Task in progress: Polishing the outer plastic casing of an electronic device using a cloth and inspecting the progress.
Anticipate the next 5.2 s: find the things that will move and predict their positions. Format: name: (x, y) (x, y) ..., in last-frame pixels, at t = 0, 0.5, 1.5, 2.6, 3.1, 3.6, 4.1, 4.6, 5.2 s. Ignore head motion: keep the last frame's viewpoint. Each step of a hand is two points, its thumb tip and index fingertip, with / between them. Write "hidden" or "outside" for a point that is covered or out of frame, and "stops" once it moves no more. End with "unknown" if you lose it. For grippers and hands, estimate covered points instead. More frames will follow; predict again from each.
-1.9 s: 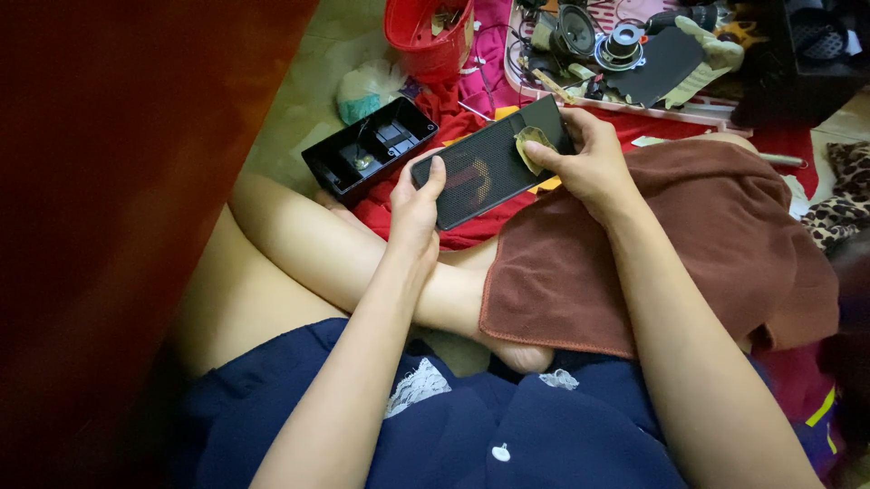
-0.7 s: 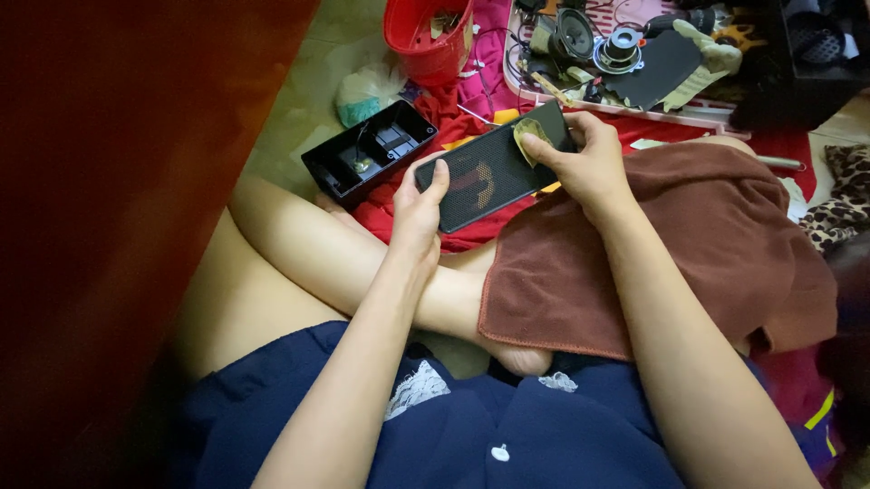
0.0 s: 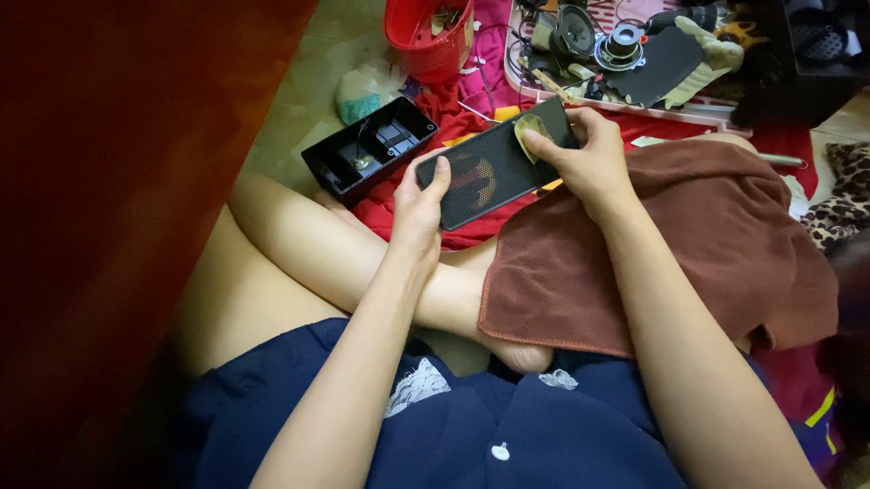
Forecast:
black plastic speaker grille cover: (496, 163) (499, 168) (501, 171) (503, 176) (503, 175) (516, 168) (493, 152) (490, 146) (502, 157)
small yellowish polishing cloth: (530, 137) (557, 112) (479, 156) (540, 123) (494, 147) (568, 104) (479, 176) (486, 150) (520, 117)
left hand: (443, 154)/(440, 148) (444, 158)/(444, 152) (452, 163)/(456, 152) (483, 196)/(476, 167) (482, 193)/(476, 166) (488, 182)/(485, 161) (448, 159)/(456, 153) (436, 153)/(447, 155) (452, 152)/(457, 149)
right hand: (519, 133)/(549, 118) (550, 111)/(554, 123) (477, 157)/(553, 90) (542, 114)/(564, 101) (483, 149)/(543, 94) (564, 97)/(596, 73) (476, 188)/(543, 68) (477, 155)/(546, 85) (508, 127)/(555, 101)

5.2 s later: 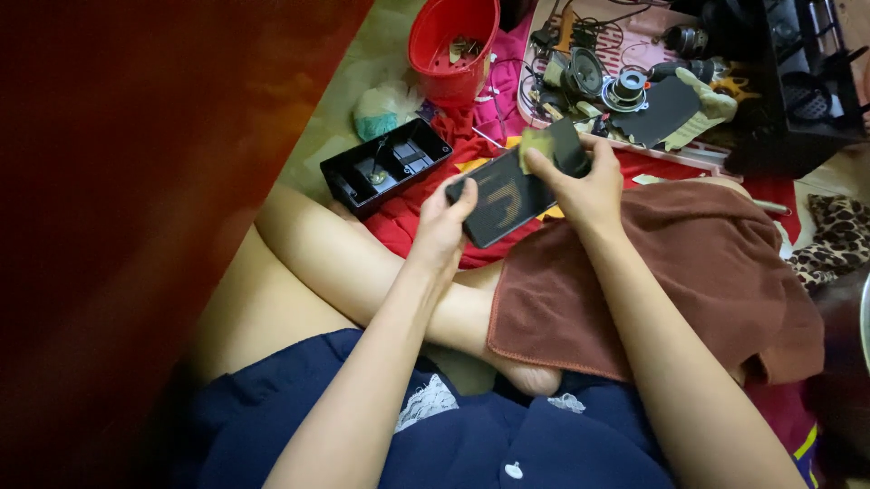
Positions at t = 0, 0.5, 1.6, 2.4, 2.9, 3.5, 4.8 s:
black plastic speaker grille cover: (517, 183) (511, 185) (524, 202) (492, 165) (501, 176) (487, 164) (506, 183)
small yellowish polishing cloth: (536, 148) (504, 169) (565, 143) (488, 191) (578, 150) (490, 196) (574, 151)
left hand: (472, 175)/(475, 173) (463, 168)/(483, 182) (502, 193)/(501, 187) (446, 174)/(453, 172) (437, 175)/(442, 170) (436, 177)/(441, 182) (463, 187)/(460, 193)
right hand: (525, 156)/(569, 136) (502, 177)/(536, 134) (553, 141)/(575, 129) (491, 197)/(554, 108) (582, 135)/(591, 122) (479, 190)/(500, 185) (579, 137)/(602, 131)

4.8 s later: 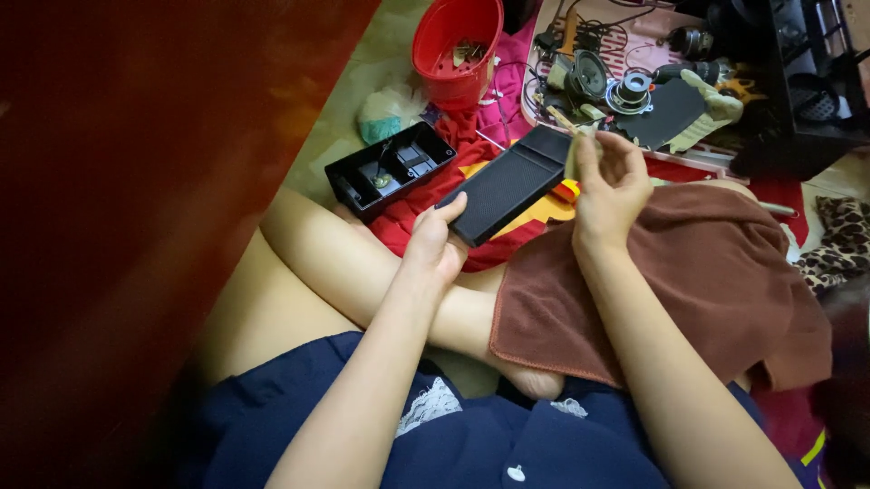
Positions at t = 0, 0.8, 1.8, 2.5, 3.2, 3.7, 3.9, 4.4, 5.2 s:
black plastic speaker grille cover: (508, 185) (525, 159) (439, 189) (419, 195) (417, 192) (419, 192) (420, 192) (431, 185) (448, 184)
small yellowish polishing cloth: (576, 152) (529, 186) (470, 236) (469, 240) (493, 202) (474, 227) (454, 261) (484, 205) (503, 189)
left hand: (466, 188)/(462, 194) (467, 163)/(483, 165) (427, 167)/(460, 169) (403, 165)/(435, 164) (392, 161)/(427, 158) (399, 162)/(433, 158) (399, 162)/(433, 159) (410, 161)/(456, 161) (421, 155)/(471, 155)
right hand: (582, 138)/(605, 132) (524, 170)/(568, 131) (459, 235)/(468, 149) (465, 244)/(466, 184) (485, 197)/(485, 189) (462, 233)/(474, 183) (447, 255)/(470, 183) (473, 197)/(487, 196) (496, 176)/(499, 199)

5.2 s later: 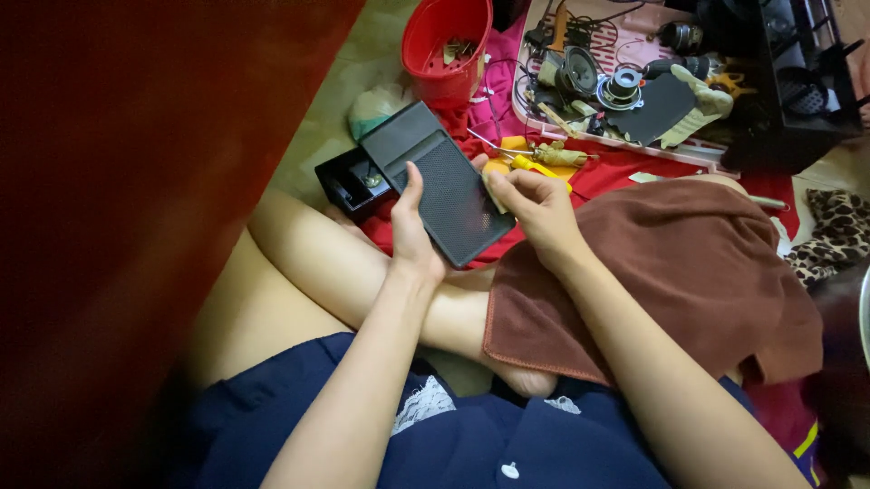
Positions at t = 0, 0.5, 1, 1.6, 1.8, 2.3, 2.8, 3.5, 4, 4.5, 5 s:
black plastic speaker grille cover: (439, 183) (477, 195) (484, 196) (503, 223) (502, 223) (490, 214) (490, 221) (480, 210) (455, 196) (480, 199) (464, 195)
small yellowish polishing cloth: (495, 187) (516, 171) (511, 173) (540, 157) (537, 159) (490, 206) (497, 191) (479, 213) (474, 255) (489, 195) (464, 244)
left hand: (411, 155)/(462, 153) (452, 166)/(482, 179) (468, 175)/(492, 182) (499, 211)/(512, 205) (498, 210)/(512, 206) (465, 176)/(495, 189) (450, 179)/(490, 189) (439, 172)/(478, 182) (415, 162)/(456, 164) (452, 165)/(486, 186) (451, 161)/(470, 191)
right hand: (487, 175)/(491, 198) (513, 153)/(504, 175) (512, 150)/(509, 169) (549, 136)/(543, 135) (546, 140)/(542, 134) (477, 195)/(518, 130) (485, 182)/(513, 142) (471, 206)/(517, 130) (464, 257)/(488, 150) (478, 190)/(513, 141) (451, 238)/(505, 120)

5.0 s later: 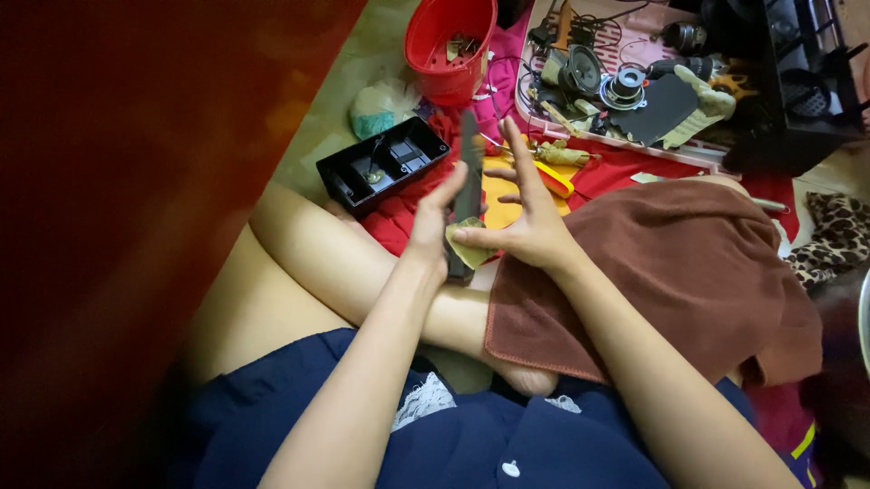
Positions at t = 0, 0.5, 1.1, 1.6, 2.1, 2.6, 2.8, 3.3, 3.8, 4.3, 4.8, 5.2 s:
black plastic speaker grille cover: (468, 194) (492, 202) (515, 205) (496, 196) (479, 192) (473, 188) (477, 191) (489, 197) (495, 200) (499, 204) (478, 196) (490, 203)
small yellowish polishing cloth: (468, 243) (497, 195) (530, 170) (488, 203) (487, 203) (484, 202) hidden hidden hidden hidden (532, 166) hidden
left hand: (456, 160)/(474, 190) (461, 167)/(492, 193) (536, 265)/(504, 199) (490, 252)/(469, 178) (476, 241)/(458, 167) (483, 235)/(445, 168) (485, 242)/(454, 168) (482, 245)/(463, 152) (498, 242)/(472, 155) (495, 250)/(480, 159) (484, 243)/(452, 167) (483, 250)/(473, 168)
right hand: (454, 238)/(511, 121) (494, 170)/(525, 115) (540, 145)/(556, 130) (487, 188)/(541, 128) (486, 189)/(508, 150) (473, 214)/(473, 202) (485, 202)/(479, 199) (490, 196)/(480, 192) (488, 195)/(481, 191) (489, 193)/(482, 192) (541, 167)/(533, 164) (498, 198)/(484, 197)

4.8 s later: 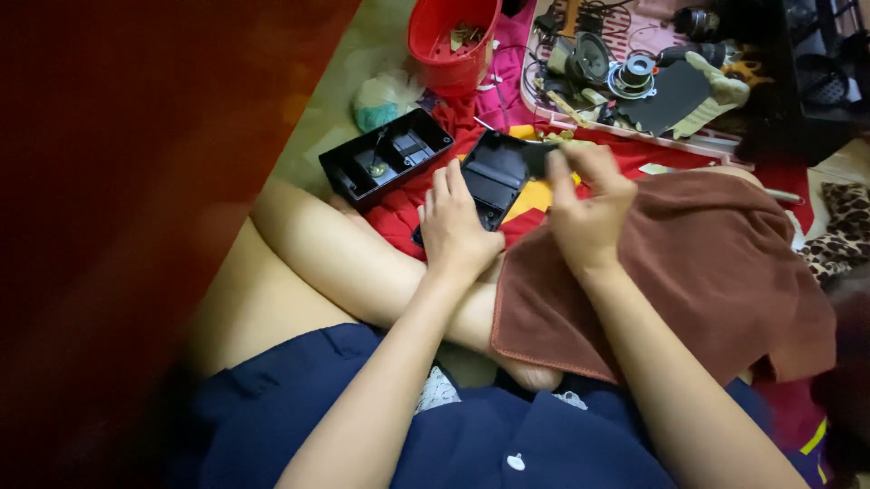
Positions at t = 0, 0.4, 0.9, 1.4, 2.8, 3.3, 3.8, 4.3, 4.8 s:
black plastic speaker grille cover: (483, 190) (495, 198) (496, 197) (492, 196) (490, 198) (502, 197) (501, 200) (498, 196) (493, 206)
left hand: (488, 238)/(457, 161) (488, 246)/(478, 162) (488, 246)/(481, 165) (487, 243)/(482, 165) (479, 242)/(477, 166) (488, 250)/(497, 161) (491, 251)/(490, 163) (495, 236)/(472, 152) (502, 229)/(454, 176)
right hand: (547, 161)/(540, 158) (503, 193)/(489, 191) (502, 200)/(491, 194) (504, 199)/(497, 195) (504, 201)/(493, 189) (521, 179)/(506, 172) (502, 200)/(489, 193) (496, 200)/(480, 192) (492, 216)/(480, 209)

